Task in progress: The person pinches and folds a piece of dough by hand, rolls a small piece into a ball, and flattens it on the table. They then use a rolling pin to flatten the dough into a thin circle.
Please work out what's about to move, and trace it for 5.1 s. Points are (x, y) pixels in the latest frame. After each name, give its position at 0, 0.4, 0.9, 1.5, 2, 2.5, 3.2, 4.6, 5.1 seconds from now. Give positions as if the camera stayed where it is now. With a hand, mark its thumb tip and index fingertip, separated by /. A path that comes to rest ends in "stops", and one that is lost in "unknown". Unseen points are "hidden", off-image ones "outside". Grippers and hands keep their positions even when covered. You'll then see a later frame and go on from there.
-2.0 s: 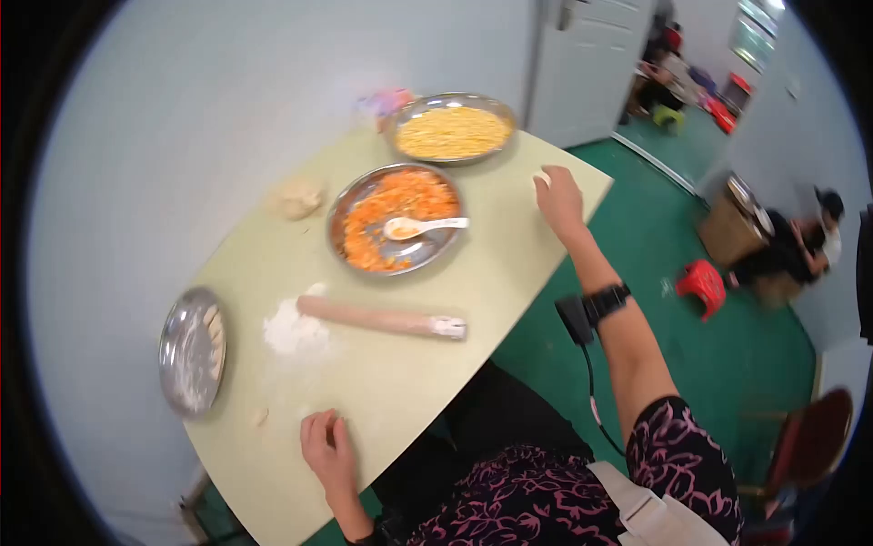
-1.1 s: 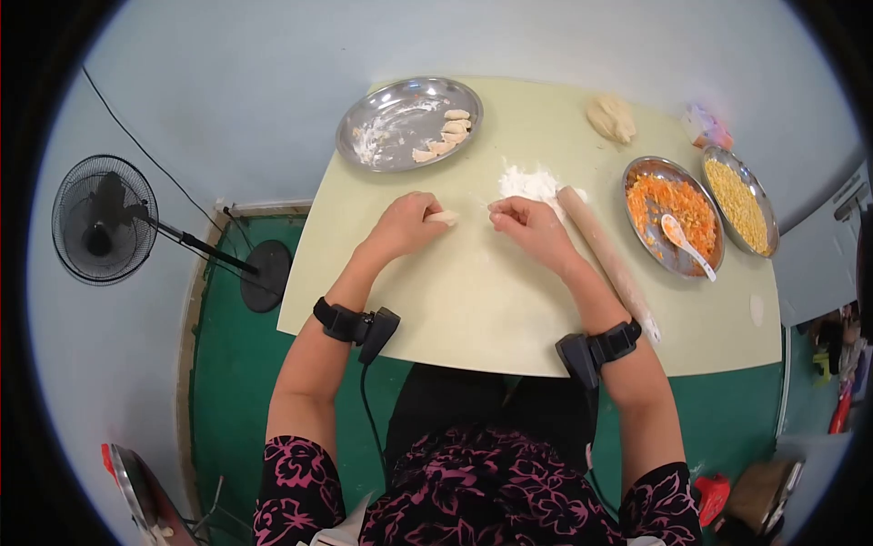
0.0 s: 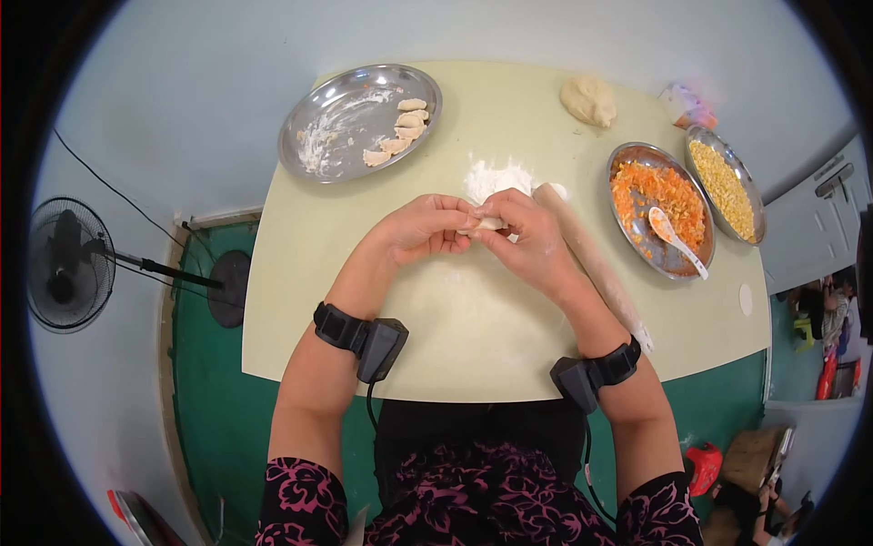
small piece of dough: (486, 224) (486, 215) (498, 218) (473, 222) (490, 219) (471, 208) (468, 213) (388, 209) (388, 209)
small dough ball: hidden hidden hidden hidden hidden (500, 214) hidden (493, 180) hidden
left hand: (475, 219)/(478, 218) (474, 211)/(479, 212) (480, 211)/(483, 216) (468, 208)/(468, 213) (484, 214)/(483, 209) (482, 213)/(482, 207) (476, 212)/(473, 207) (457, 160)/(457, 161) (401, 166)/(464, 171)
right hand: (479, 233)/(475, 213) (479, 227)/(477, 206) (489, 224)/(487, 211) (484, 233)/(472, 202) (498, 207)/(493, 218) (492, 202)/(491, 207) (485, 219)/(489, 213) (501, 180)/(491, 170) (438, 258)/(434, 199)

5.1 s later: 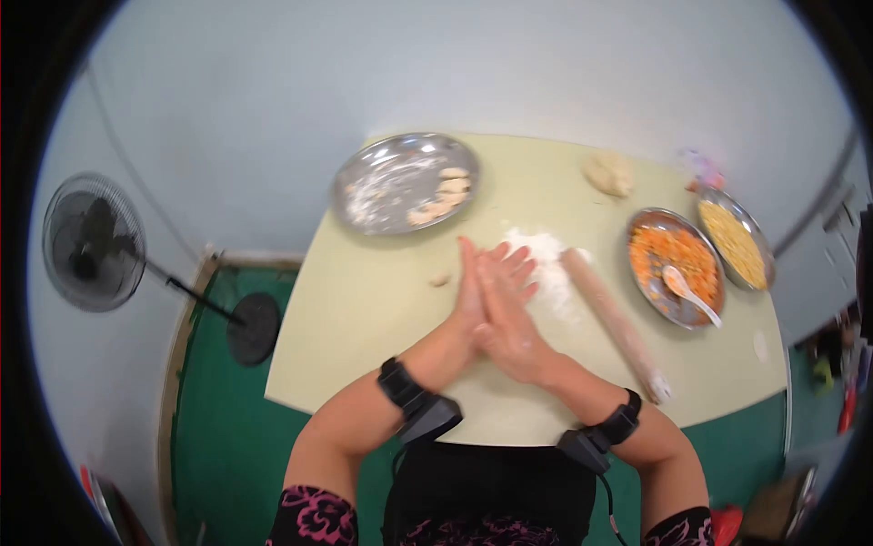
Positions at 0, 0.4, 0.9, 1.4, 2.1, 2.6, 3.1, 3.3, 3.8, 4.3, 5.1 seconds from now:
small piece of dough: (441, 281) (441, 281) (441, 281) (441, 281) (441, 281) (441, 281) (441, 281) (441, 281) (441, 281) (441, 281) (503, 284)
small dough ball: hidden hidden hidden hidden hidden hidden hidden hidden (520, 264) (515, 261) (448, 273)
left hand: (459, 235)/(508, 245) (438, 219)/(495, 222) (459, 218)/(499, 221) (490, 234)/(521, 229) (456, 213)/(494, 207) (448, 211)/(483, 206) (470, 218)/(506, 228) (519, 254)/(525, 233) (508, 239)/(529, 234) (513, 236)/(532, 227) (444, 275)/(441, 265)
right hand: (489, 313)/(486, 264) (480, 304)/(493, 241) (468, 302)/(481, 245) (500, 271)/(506, 231) (462, 334)/(464, 260) (463, 322)/(463, 260) (497, 267)/(511, 226) (485, 284)/(498, 241) (537, 247)/(533, 233) (511, 265)/(512, 240) (497, 294)/(501, 292)

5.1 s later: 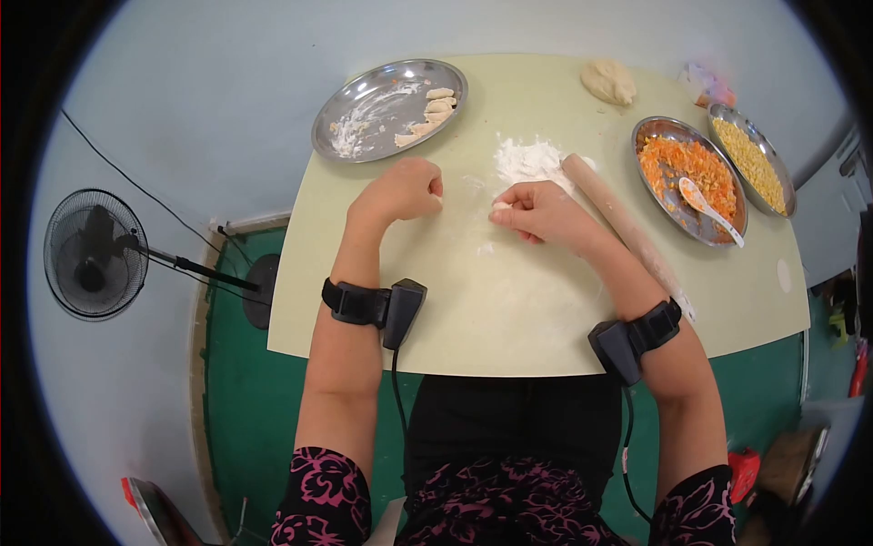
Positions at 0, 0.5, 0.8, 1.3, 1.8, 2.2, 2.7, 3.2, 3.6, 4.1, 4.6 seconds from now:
small piece of dough: (501, 207) hidden hidden hidden hidden hidden hidden hidden (511, 180) (524, 174) (528, 189)
small dough ball: (438, 201) (388, 209) stops
left hand: (434, 203)/(431, 193) (517, 156)/(534, 160) (485, 142)/(535, 149) (498, 148)/(546, 150) (501, 150)/(531, 139) (525, 166)/(557, 160) (512, 158)/(547, 152) (513, 161)/(551, 152) (482, 144)/(529, 151) (515, 158)/(529, 170) (525, 205)/(521, 189)
right hand: (492, 216)/(498, 215) (503, 175)/(514, 134) (507, 182)/(503, 145) (507, 176)/(514, 129) (495, 190)/(500, 134) (518, 165)/(518, 123) (508, 175)/(513, 129) (504, 179)/(510, 128) (513, 185)/(504, 164) (514, 182)/(522, 154) (534, 147)/(537, 133)

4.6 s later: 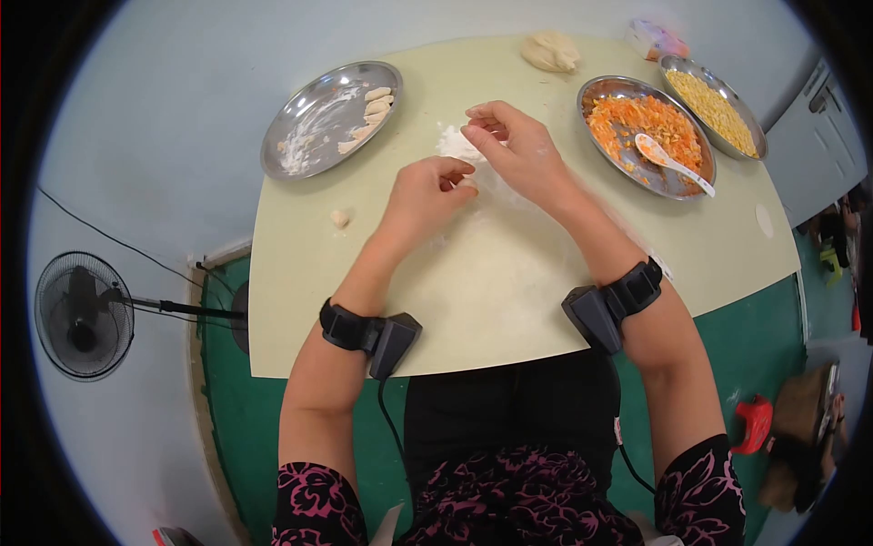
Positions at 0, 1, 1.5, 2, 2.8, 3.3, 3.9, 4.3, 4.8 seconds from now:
small piece of dough: (470, 174) (485, 204) (490, 209) (488, 207) (503, 206) (508, 202) (511, 207) (513, 221) (516, 240)
left hand: (471, 190)/(466, 175) (481, 199)/(489, 174) (498, 256)/(479, 188) (489, 212)/(476, 183) (497, 219)/(501, 196) (518, 273)/(500, 192) (508, 230)/(500, 175) (528, 233)/(503, 189) (508, 270)/(518, 240)
right hand: (467, 130)/(470, 115) (517, 109)/(517, 99) (696, 247)/(694, 233) (687, 244)/(688, 229) (681, 250)/(683, 239) (680, 250)/(681, 242) (677, 249)/(678, 240) (679, 248)/(678, 241) (663, 232)/(664, 214)

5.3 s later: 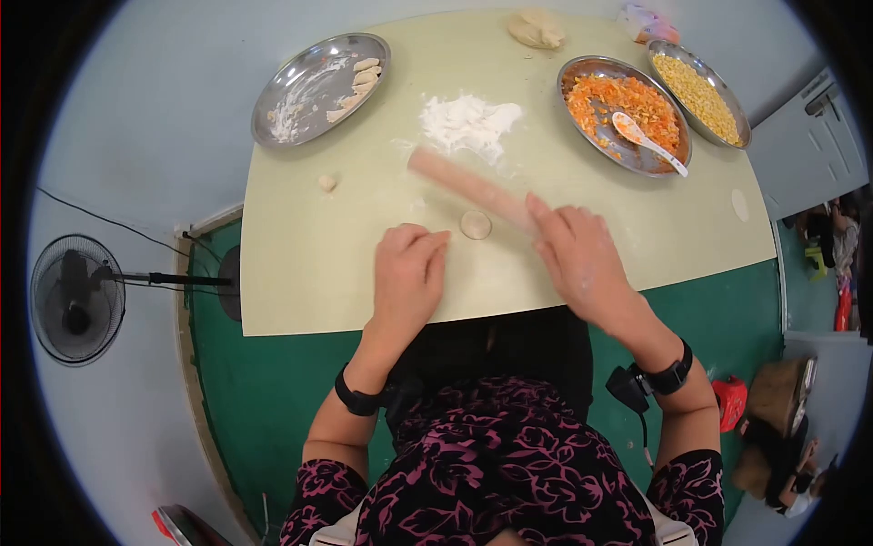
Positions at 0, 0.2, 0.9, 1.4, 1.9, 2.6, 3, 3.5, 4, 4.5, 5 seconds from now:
wooden rolling pin: (507, 207) (510, 235) (512, 223) (511, 216) (535, 169) (503, 241) (503, 239) (543, 176) (518, 256) (515, 242) (511, 264)
left hand: (435, 249)/(441, 233) (382, 230)/(381, 218) (373, 230)/(372, 217) (386, 234)/(385, 219) (468, 228)/(480, 209) (377, 236)/(383, 219) (380, 231)/(386, 215) (492, 254)/(480, 212) (389, 247)/(391, 232) (394, 232)/(396, 223) (385, 237)/(390, 226)
right hand: (545, 246)/(535, 200) (526, 249)/(519, 204) (508, 261)/(520, 198) (507, 254)/(521, 189) (555, 207)/(559, 180) (509, 270)/(501, 214) (509, 274)/(509, 207) (562, 203)/(566, 172) (539, 278)/(527, 242) (515, 256)/(526, 194) (509, 316)/(506, 242)

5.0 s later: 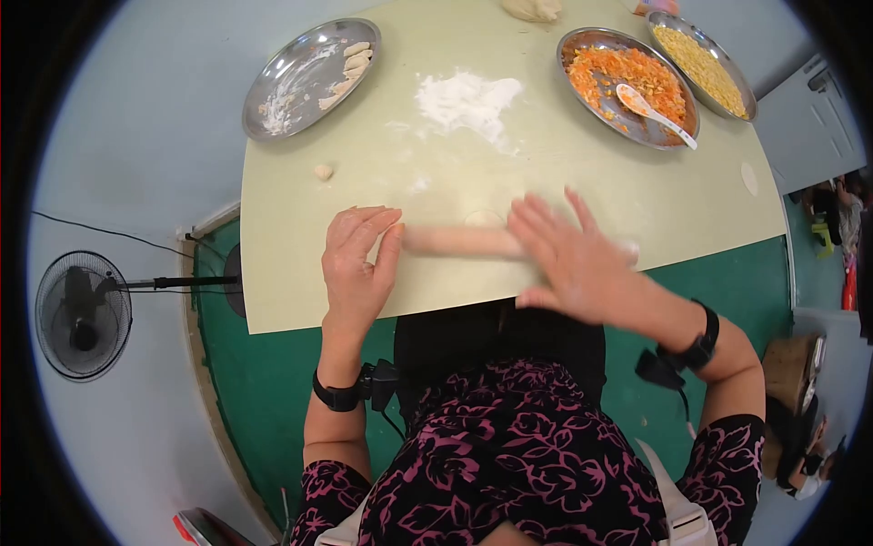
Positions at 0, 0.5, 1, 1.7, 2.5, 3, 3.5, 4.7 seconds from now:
wooden rolling pin: (518, 244) (547, 178) (550, 174) (536, 195) (534, 214) (526, 200) (526, 182) (526, 169)
small piece of dough: (483, 224) (489, 230) (485, 193) (467, 196) stops
left hand: (386, 224)/(389, 212) (466, 252)/(475, 232) (483, 220)/(474, 198) (439, 219)/(434, 209) (436, 249)/(438, 230) (398, 219)/(397, 210) (416, 222)/(415, 208) (405, 205)/(405, 200)
right hand: (520, 299)/(513, 222) (552, 199)/(556, 172) (553, 195)/(556, 163) (523, 225)/(526, 163) (538, 234)/(524, 195) (515, 224)/(520, 156) (517, 193)/(515, 128) (505, 192)/(515, 120)

